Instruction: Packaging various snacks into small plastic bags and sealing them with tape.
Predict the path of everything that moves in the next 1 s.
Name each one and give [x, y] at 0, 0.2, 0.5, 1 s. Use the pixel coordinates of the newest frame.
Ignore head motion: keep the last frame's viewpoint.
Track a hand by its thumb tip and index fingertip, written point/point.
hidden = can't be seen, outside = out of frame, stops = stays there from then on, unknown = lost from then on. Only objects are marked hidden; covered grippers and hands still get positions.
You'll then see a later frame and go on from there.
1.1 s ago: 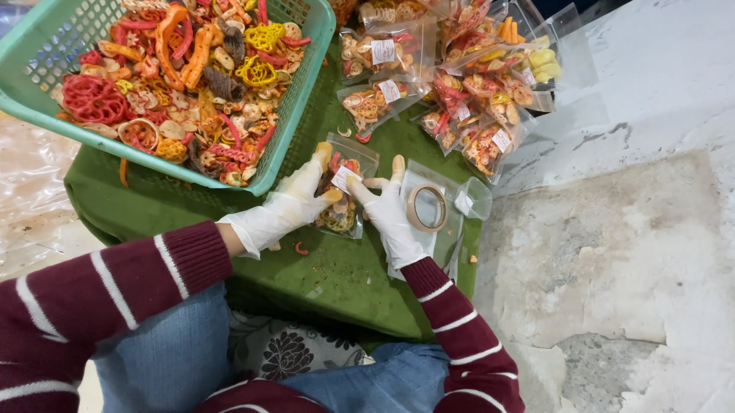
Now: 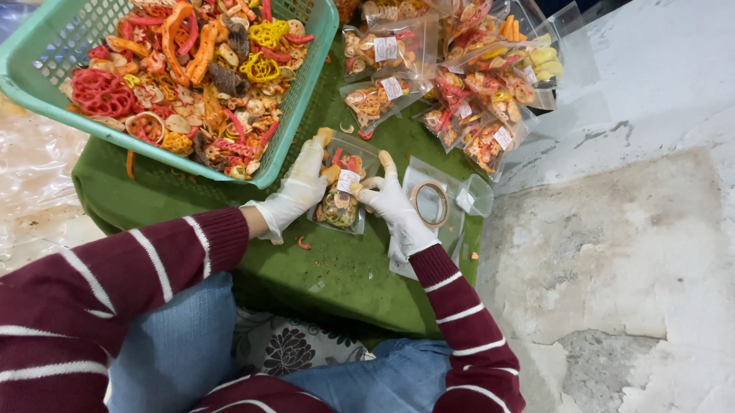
right hand: [353, 187]/[385, 157] [368, 187]/[410, 151] [368, 190]/[412, 126] [357, 201]/[370, 153]

